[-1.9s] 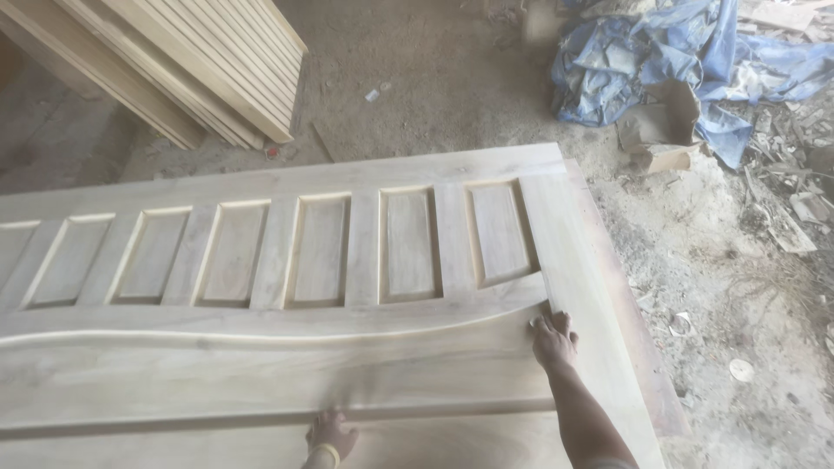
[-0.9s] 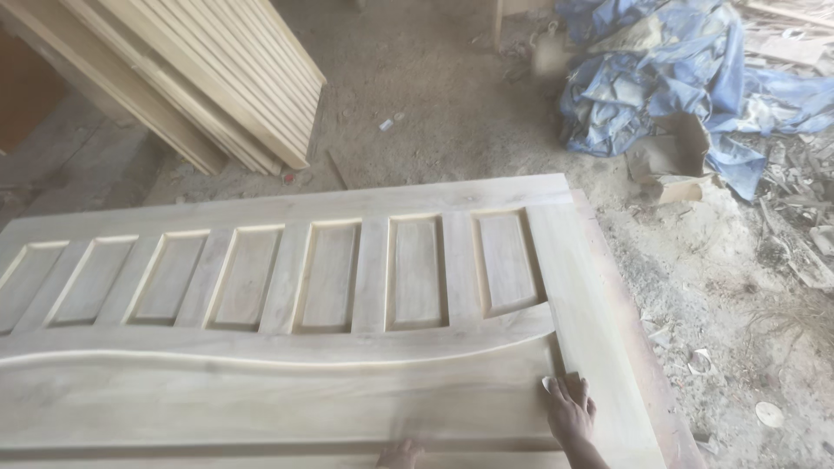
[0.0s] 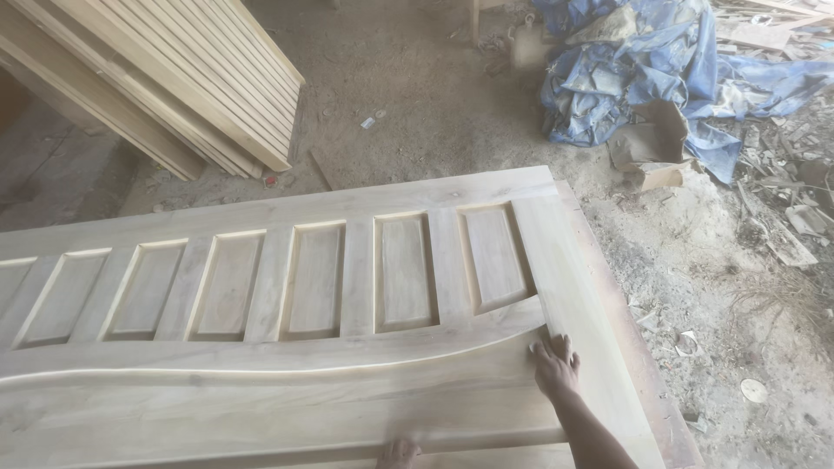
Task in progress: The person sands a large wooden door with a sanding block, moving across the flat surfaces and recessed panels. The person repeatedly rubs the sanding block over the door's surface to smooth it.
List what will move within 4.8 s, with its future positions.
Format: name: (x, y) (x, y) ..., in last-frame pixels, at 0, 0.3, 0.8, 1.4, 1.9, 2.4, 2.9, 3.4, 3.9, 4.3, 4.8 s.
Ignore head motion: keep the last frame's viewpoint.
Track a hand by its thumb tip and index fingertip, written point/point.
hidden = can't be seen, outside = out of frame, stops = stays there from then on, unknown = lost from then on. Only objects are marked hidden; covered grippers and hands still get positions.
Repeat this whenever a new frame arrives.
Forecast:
small sanding block: (541, 344) (546, 386) (544, 365) (556, 390) (475, 404) (397, 418) (321, 432) (153, 452) (36, 435) outside outside
left hand: (419, 456)/(424, 443) outside/(420, 447) outside/(404, 442) outside/(370, 453) outside/(387, 464) outside outside outside outside outside outside
right hand: (545, 359)/(532, 342) (553, 405)/(539, 383) (545, 375)/(539, 369) (568, 410)/(570, 410) (564, 404)/(563, 401) (479, 419)/(478, 412) (310, 448)/(320, 436) (132, 466)/(152, 458) (15, 453)/(37, 450) outside outside

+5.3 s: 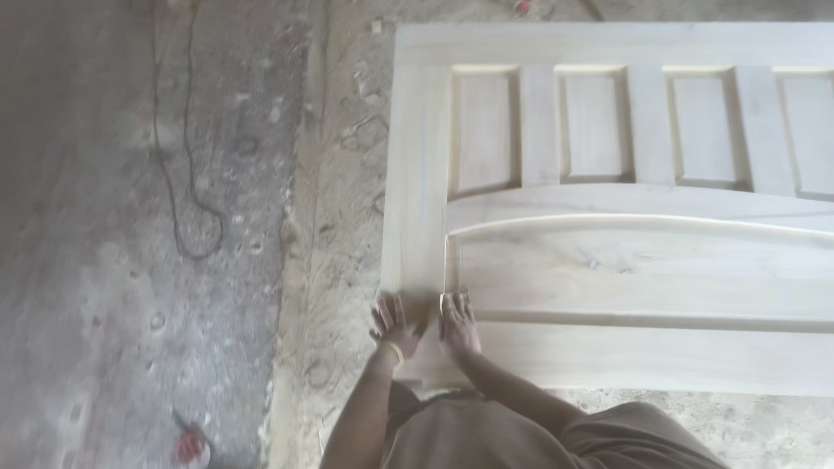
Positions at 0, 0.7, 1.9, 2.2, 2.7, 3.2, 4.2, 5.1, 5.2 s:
small sanding block: (451, 300) (445, 307) (448, 307) (457, 322) (467, 328) (481, 305) (540, 310) (523, 309) (476, 308)
left hand: (423, 326)/(393, 297) (393, 334)/(404, 282) (417, 310)/(420, 270) (430, 311)/(440, 299) (452, 370)/(435, 321) (443, 367)/(426, 309) (456, 355)/(416, 319) (476, 361)/(416, 332) (476, 358)/(417, 330)
right hand: (441, 313)/(450, 289) (444, 333)/(440, 303) (449, 321)/(442, 300) (473, 338)/(452, 326) (469, 339)/(460, 335) (495, 327)/(478, 318) (547, 324)/(530, 320) (522, 316)/(515, 312) (479, 317)/(477, 318)

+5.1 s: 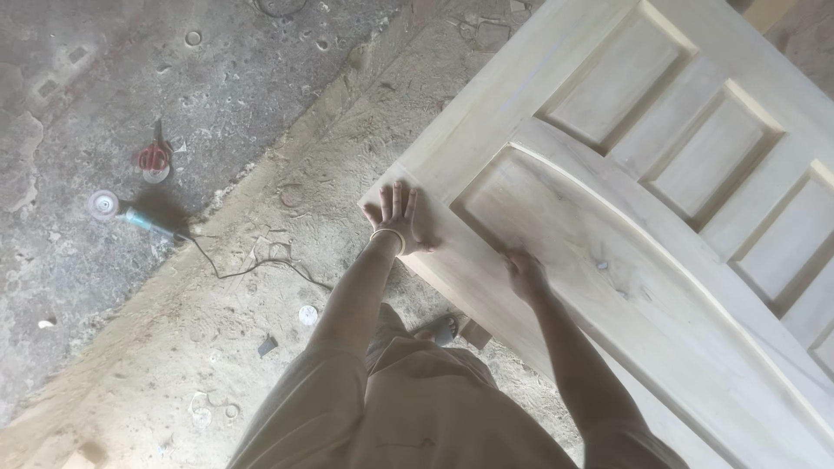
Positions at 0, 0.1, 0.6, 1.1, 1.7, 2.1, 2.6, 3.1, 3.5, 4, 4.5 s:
small sanding block: (512, 255) (477, 221) (485, 236) (518, 203) (521, 173) (529, 171) (521, 193) (527, 171) (517, 152) (519, 163) (510, 158)
left hand: (437, 252)/(413, 188) (439, 250)/(415, 188) (442, 255)/(416, 193) (440, 250)/(420, 188) (438, 248)/(440, 193) (437, 249)/(443, 198) (435, 251)/(445, 200) (434, 244)/(436, 195) (463, 245)/(422, 192) (461, 251)/(422, 199) (461, 244)/(423, 195)
right hand: (506, 260)/(503, 253) (473, 229)/(470, 229) (479, 239)/(476, 235) (516, 197)/(510, 220) (504, 174)/(527, 167) (508, 181)/(531, 174) (501, 187)/(527, 179) (502, 182)/(521, 176) (502, 161)/(519, 153) (499, 159)/(522, 150) (491, 161)/(518, 150)

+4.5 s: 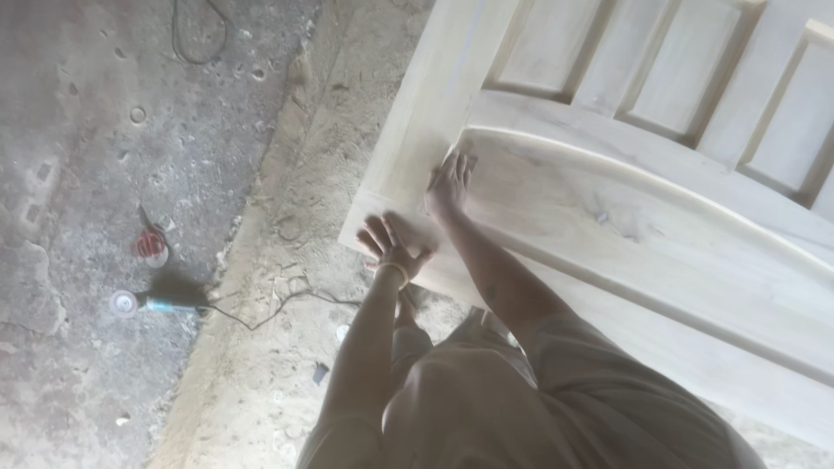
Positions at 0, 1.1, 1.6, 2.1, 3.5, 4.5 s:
small sanding block: (456, 156) (443, 202) (435, 190) (444, 181) (450, 183) (479, 158)
left hand: (432, 257)/(381, 220) (421, 261)/(369, 224) (420, 266)/(366, 230) (419, 266)/(366, 232) (419, 265)/(363, 231) (424, 260)/(372, 222)
right hand: (438, 165)/(462, 146) (442, 218)/(416, 207) (446, 218)/(418, 214) (440, 216)/(420, 209) (447, 216)/(426, 208) (453, 194)/(439, 182)

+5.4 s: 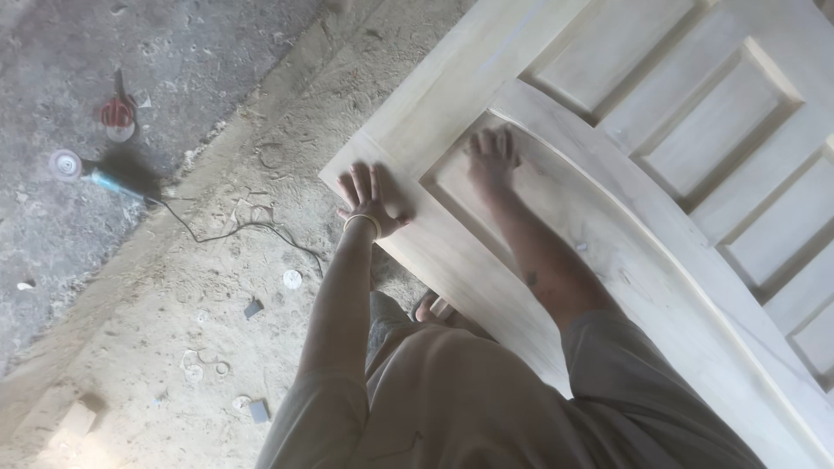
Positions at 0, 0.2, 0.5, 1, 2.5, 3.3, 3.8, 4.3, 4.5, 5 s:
small sanding block: (499, 143) (479, 171) (436, 196) (466, 159) (528, 188) (488, 141) (481, 136) (470, 133) (464, 123) (509, 147)
left hand: (409, 227)/(372, 170) (410, 229)/(373, 171) (414, 222)/(369, 171) (423, 224)/(415, 160) (439, 227)/(415, 186) (454, 241)/(442, 200) (454, 240)/(442, 199) (452, 238)/(441, 196) stops
right hand: (466, 171)/(464, 151) (450, 187)/(445, 172) (452, 195)/(444, 174) (431, 171)/(463, 156) (521, 207)/(519, 188) (490, 183)/(474, 163) (485, 169)/(463, 153) (477, 158)/(457, 140) (479, 161)/(460, 144) (514, 185)/(496, 165)

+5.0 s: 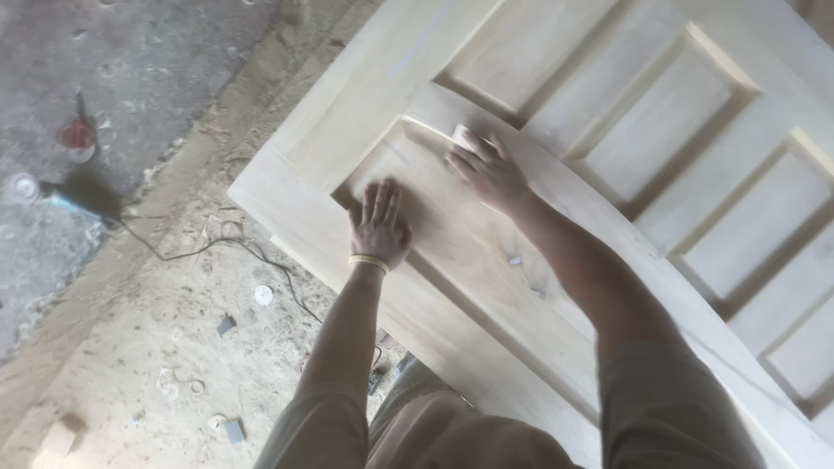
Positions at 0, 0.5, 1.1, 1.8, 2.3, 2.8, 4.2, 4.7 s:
small sanding block: (464, 137) (424, 114) (614, 275) (530, 208) (519, 196) (520, 199) (670, 364) (621, 311)
left hand: (405, 227)/(394, 187) (409, 220)/(396, 180) (469, 249)/(437, 219) (474, 260)/(438, 235) (479, 260)/(442, 238) (486, 260)/(449, 238) (542, 318)/(509, 291) (541, 326)/(508, 298)
right hand: (471, 175)/(452, 156) (434, 145)/(419, 133) (589, 303)/(586, 278) (526, 246)/(516, 219) (504, 232)/(501, 207) (506, 235)/(501, 207) (645, 392)/(646, 360) (599, 348)/(601, 318)

